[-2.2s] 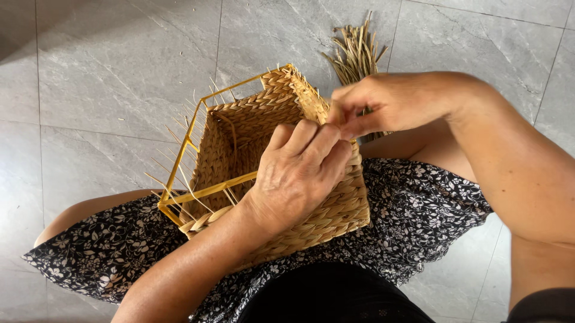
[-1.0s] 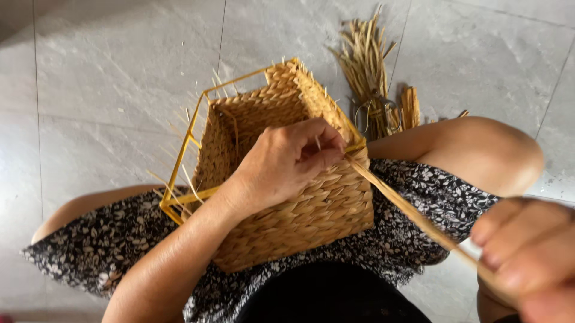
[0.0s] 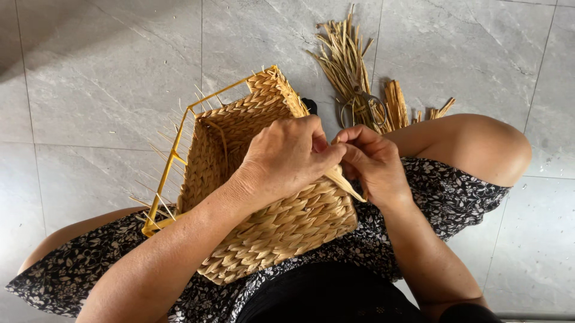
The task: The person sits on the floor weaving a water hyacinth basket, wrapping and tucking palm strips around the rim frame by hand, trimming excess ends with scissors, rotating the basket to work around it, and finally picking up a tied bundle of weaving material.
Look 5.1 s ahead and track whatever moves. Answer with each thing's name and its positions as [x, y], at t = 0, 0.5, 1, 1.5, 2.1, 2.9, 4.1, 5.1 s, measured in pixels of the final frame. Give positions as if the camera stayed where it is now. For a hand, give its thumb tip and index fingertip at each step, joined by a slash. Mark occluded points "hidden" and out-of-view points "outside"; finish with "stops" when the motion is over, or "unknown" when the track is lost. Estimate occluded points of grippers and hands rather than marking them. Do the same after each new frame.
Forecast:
woven water hyacinth basket with yellow frame: [256, 179] [255, 137] [275, 91] [287, 93] [284, 92] [290, 93] [298, 85] [243, 141]
flat palm weaving strip: [346, 186] [274, 180] [280, 174] [291, 181] [277, 208] [285, 213] [271, 167] [230, 99]
left hand: [338, 149]/[313, 149] [202, 135]/[198, 147] [252, 165]/[247, 162] [271, 161]/[271, 162] [269, 161]/[270, 160] [273, 164]/[279, 160] [281, 144]/[282, 143] [232, 114]/[227, 106]
right hand: [342, 145]/[340, 140] [342, 99]/[338, 96] [298, 96]/[295, 95] [301, 110]/[299, 106] [274, 155]/[275, 152] [283, 167]/[279, 159] [296, 158]/[287, 153] [317, 93]/[319, 60]

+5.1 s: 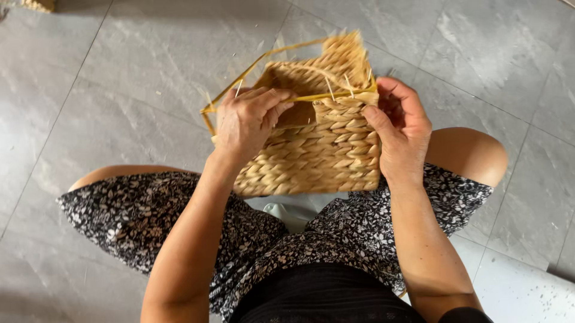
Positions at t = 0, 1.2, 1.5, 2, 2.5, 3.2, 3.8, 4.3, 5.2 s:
woven water hyacinth basket with yellow frame: [301, 126] [301, 120] [280, 120] [307, 126] [307, 126] [307, 126] [294, 146] stops
metal scissors: hidden hidden [365, 155] hidden hidden [503, 143] [431, 139] [419, 138] [408, 141]
left hand: [287, 106]/[284, 99] [302, 118]/[307, 113] [241, 130]/[254, 120] [259, 108]/[268, 99] [281, 66]/[288, 62] [234, 67]/[237, 65] [362, 109]/[356, 101] [366, 108]/[356, 106] [371, 93]/[360, 96]
right hand: [368, 112]/[378, 87] [436, 141]/[434, 139] [368, 153]/[369, 149] [357, 150]/[371, 139] [375, 144]/[387, 128] [481, 160]/[488, 114] [436, 181]/[431, 127] [430, 166]/[412, 128] [427, 159]/[407, 132]

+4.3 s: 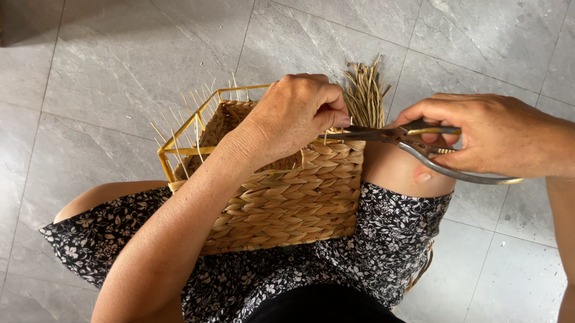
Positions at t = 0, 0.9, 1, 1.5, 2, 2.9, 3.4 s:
woven water hyacinth basket with yellow frame: [267, 172] [267, 173] [267, 173] [265, 171] [265, 168] [218, 162] [214, 160]
metal scissors: [409, 139] [397, 142] [398, 137] [351, 195] [336, 195] hidden hidden
left hand: [344, 118]/[333, 116] [347, 102]/[336, 106] [335, 81]/[328, 80] [316, 138]/[319, 139] [328, 143]/[302, 142] [238, 150]/[250, 135] [222, 150]/[232, 136]
right hand: [423, 170]/[401, 127] [419, 161]/[396, 133] [417, 159]/[400, 130] [384, 196]/[362, 174] [365, 184]/[346, 174] [356, 181]/[356, 167] [339, 146]/[374, 128]

